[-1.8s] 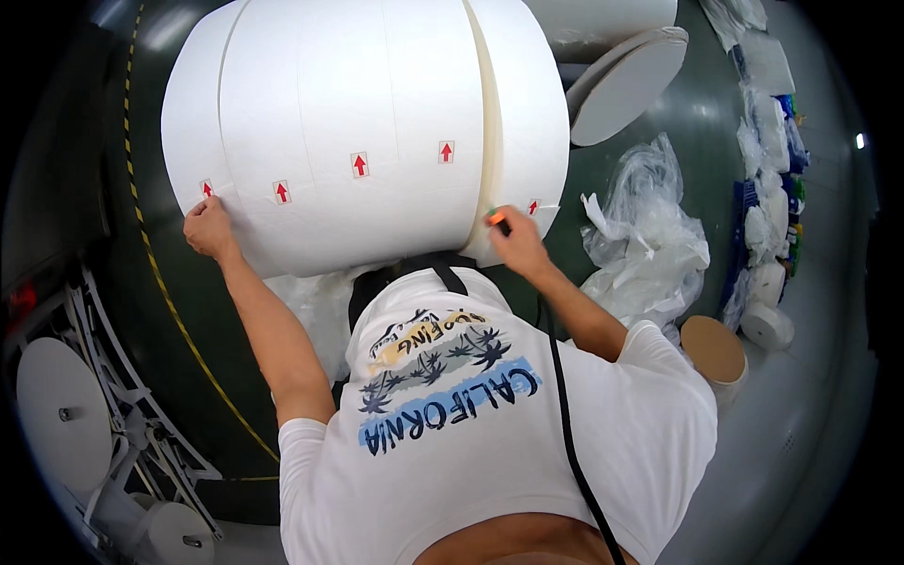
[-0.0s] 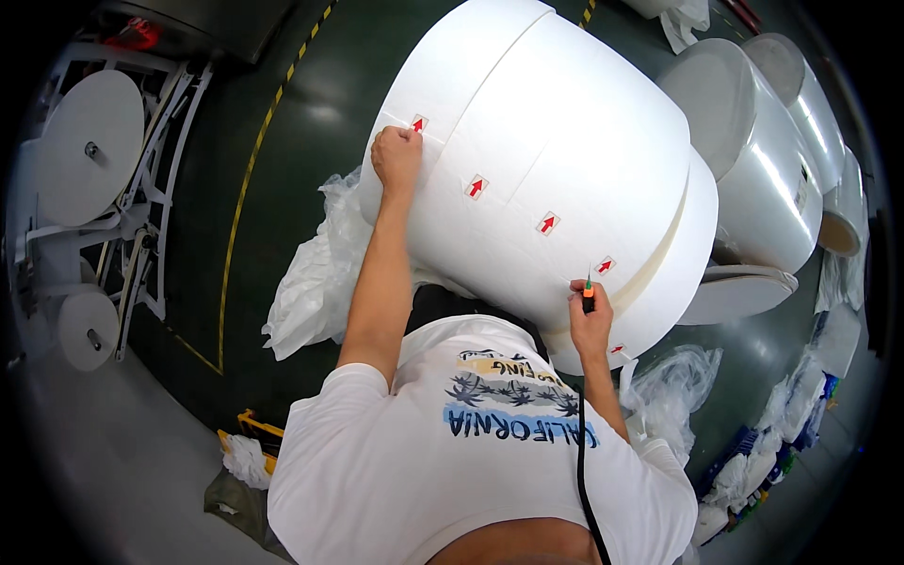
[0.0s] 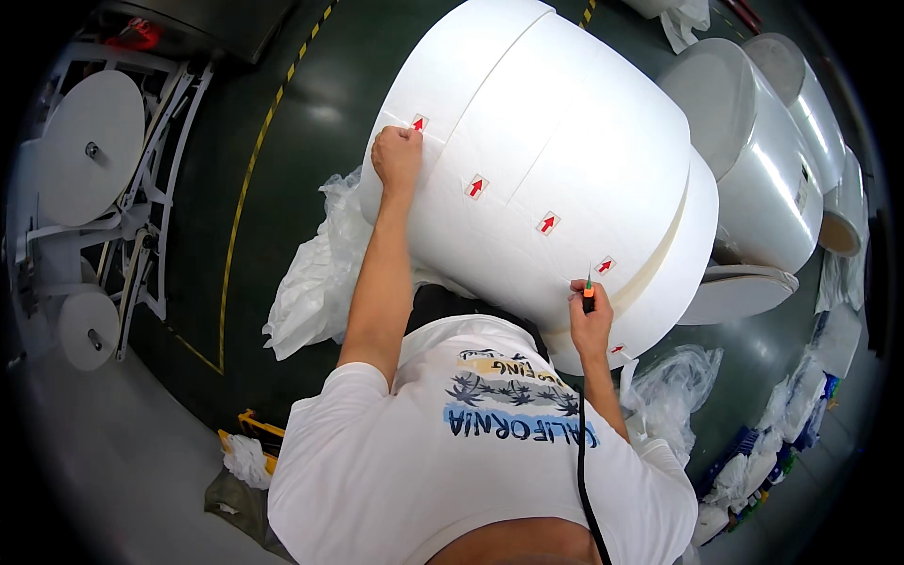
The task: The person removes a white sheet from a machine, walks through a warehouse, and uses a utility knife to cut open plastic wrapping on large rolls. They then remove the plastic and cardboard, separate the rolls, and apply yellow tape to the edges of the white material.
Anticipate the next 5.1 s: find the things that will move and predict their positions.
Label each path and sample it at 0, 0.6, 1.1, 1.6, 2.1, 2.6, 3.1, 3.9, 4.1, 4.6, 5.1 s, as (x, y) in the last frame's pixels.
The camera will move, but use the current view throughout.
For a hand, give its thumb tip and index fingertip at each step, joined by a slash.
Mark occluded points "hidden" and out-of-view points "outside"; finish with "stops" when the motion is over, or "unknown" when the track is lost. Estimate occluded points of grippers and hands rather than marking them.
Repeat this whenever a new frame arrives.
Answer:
green and orange utility knife: (588, 294) (577, 283) (571, 278) (574, 283) (566, 287) (560, 286) (557, 283) (549, 275) stops
left hand: (413, 132)/(407, 137) (426, 120)/(406, 126) (438, 113)/(420, 126) (426, 137)/(430, 121) (421, 120)/(414, 117) (412, 110)/(406, 111) (409, 120)/(398, 125) (418, 138)/(411, 141) (418, 141)/(413, 143) (418, 147)/(416, 149) (418, 127)/(408, 128)
right hand: (578, 295)/(577, 288) (565, 285)/(565, 276) (561, 280)/(559, 272) (564, 286)/(563, 277) (556, 289)/(554, 280) (550, 289)/(548, 280) (546, 285)/(544, 276) (541, 280)/(537, 269) stops

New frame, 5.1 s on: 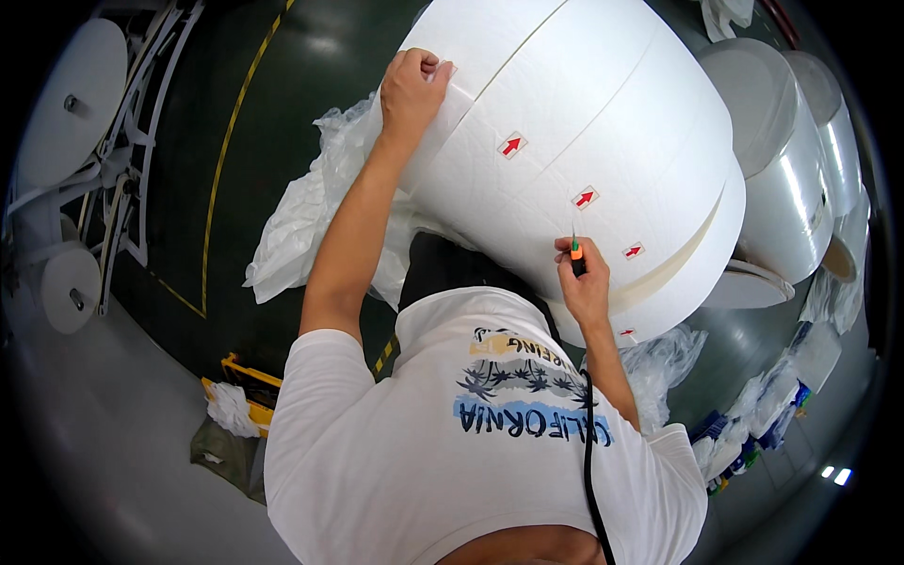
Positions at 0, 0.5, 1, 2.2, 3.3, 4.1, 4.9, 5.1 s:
green and orange utility knife: (576, 254) (575, 261) (568, 265) (559, 269) (556, 274) (557, 271) stops
red arrow sticker: (451, 71) (446, 73) (445, 78) (443, 85) (445, 81) (436, 94) (449, 81) (445, 85)
left hand: (448, 65)/(434, 65) (441, 69)/(436, 67) (438, 75)/(436, 73) (434, 82)/(432, 77) (452, 64)/(449, 63) (436, 78)/(443, 76) (450, 80)/(451, 72) (454, 82)/(457, 76)
right hand: (567, 257)/(564, 246) (567, 264)/(562, 252) (558, 267)/(556, 256) (550, 271)/(548, 261) (547, 276)/(545, 266) (548, 275)/(547, 263) stops

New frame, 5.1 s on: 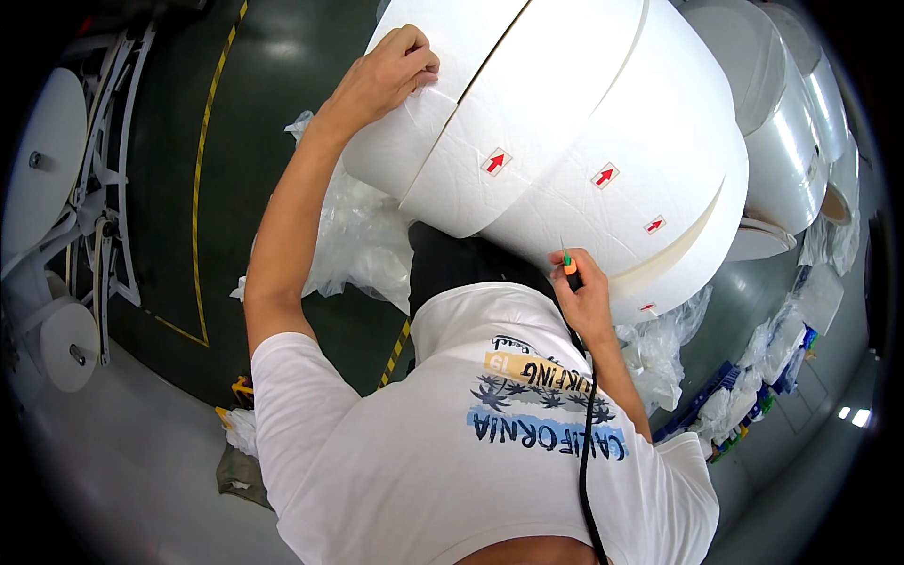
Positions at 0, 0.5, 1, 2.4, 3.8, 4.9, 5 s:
red arrow sticker: (416, 79) (407, 91) stops
left hand: (426, 73)/(428, 67) (403, 74)/(412, 74) (398, 82)/(403, 81) (409, 97)/(405, 113) (414, 101)/(408, 100) (411, 103)/(406, 101) (405, 101)/(400, 98)

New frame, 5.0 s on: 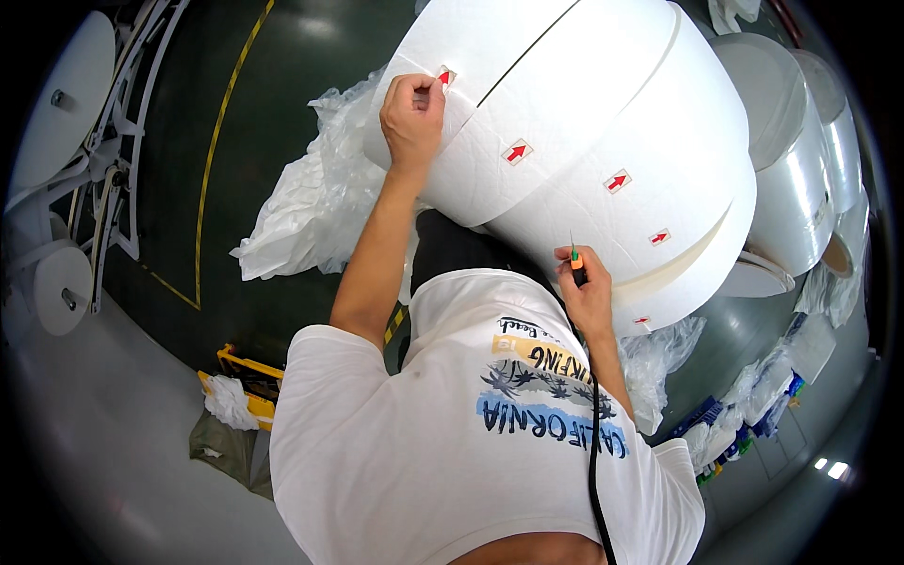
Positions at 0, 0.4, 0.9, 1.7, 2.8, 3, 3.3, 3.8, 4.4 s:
green and orange utility knife: (576, 264) (582, 253) (690, 167) hidden hidden hidden (595, 214) stops
red arrow sticker: (445, 79) (476, 81) hidden hidden hidden hidden hidden hidden hidden
left hand: (439, 85)/(434, 81) (497, 73)/(493, 70) (449, 107)/(444, 96) (443, 90)/(440, 84) (432, 99)/(431, 95) (430, 99)/(430, 92) (424, 97)/(425, 93) (428, 95)/(426, 93) (417, 104)/(414, 105)
right hand: (566, 268)/(563, 256) (577, 250)/(571, 235) (679, 156)/(695, 140) (656, 127)/(667, 103) (477, 95)/(472, 91) (470, 96)/(468, 94) (493, 87)/(498, 89) (447, 76)/(434, 61) (438, 67)/(416, 57)

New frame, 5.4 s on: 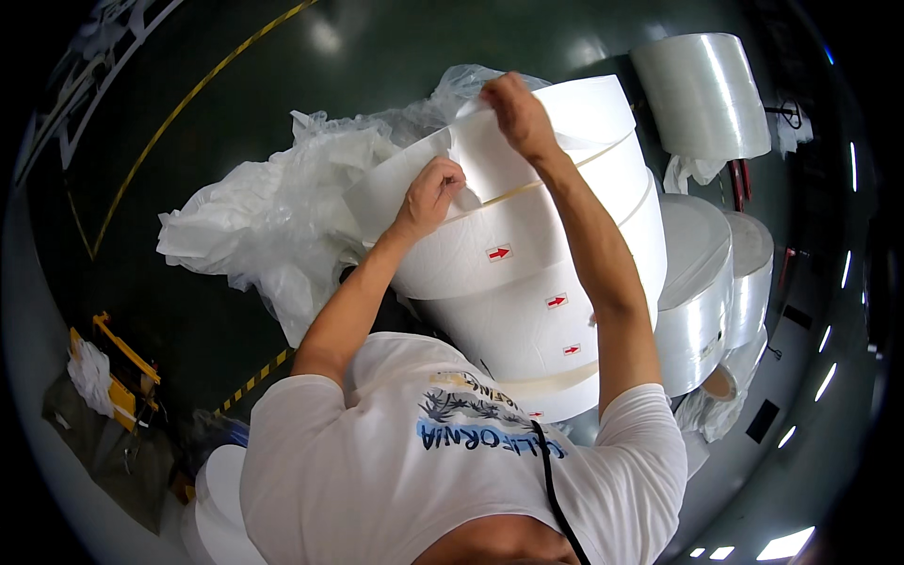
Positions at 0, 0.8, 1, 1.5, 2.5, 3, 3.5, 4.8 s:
large white material roll: (494, 153) (494, 153) (494, 153) (494, 153) (499, 145) (510, 135) (511, 141) (521, 123)
large white material roll: (523, 230) (523, 230) (523, 230) (523, 230) (523, 230) (523, 230) (494, 252) (499, 229)
left hand: (459, 181)/(458, 179) (457, 140)/(433, 148) (453, 136)/(432, 143) (444, 143)/(436, 143) (237, 317)/(232, 324) (275, 263)/(265, 259) (394, 284)/(380, 253) (451, 178)/(433, 145)
right hand: (488, 96)/(489, 90) (557, 140)/(557, 120) (461, 175)/(473, 167) (461, 167)/(465, 166) (577, 115)/(578, 117) (611, 101)/(613, 107) (611, 104)/(613, 109) (631, 251)/(649, 248)

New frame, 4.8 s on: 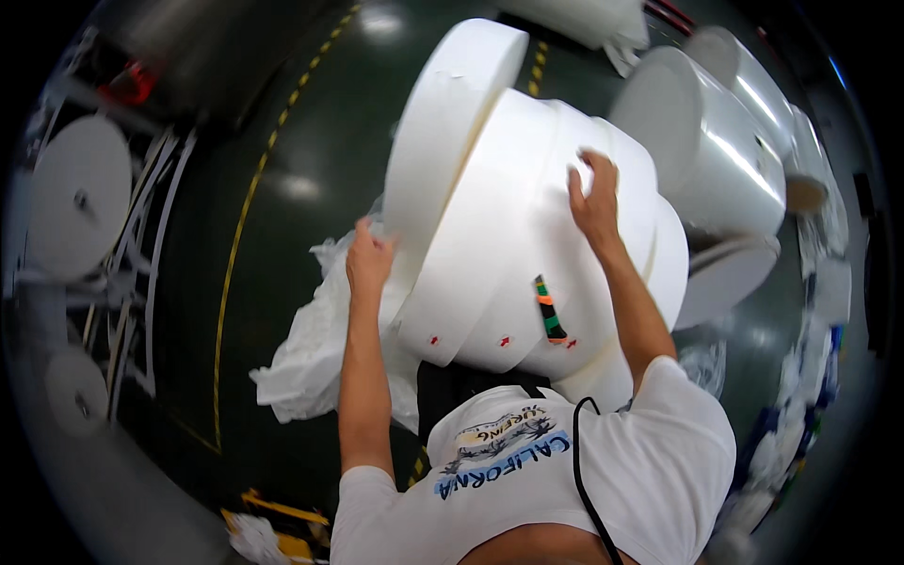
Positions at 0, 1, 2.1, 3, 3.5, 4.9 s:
green and orange utility knife: (548, 309) hidden hidden hidden hidden (377, 393)
large white material roll: (664, 282) (632, 311) (638, 330) (640, 358) (646, 313) (595, 363)
left hand: (400, 239)/(372, 226) (425, 309)/(422, 312) (473, 372)/(479, 368) (480, 378)/(483, 377) (467, 382)/(469, 382) (374, 400)/(377, 401)
right hand: (577, 171)/(589, 153) (653, 317)/(661, 320) (669, 308)/(674, 311) (678, 316)/(681, 319) (674, 315)/(679, 318) (660, 281)/(673, 288)

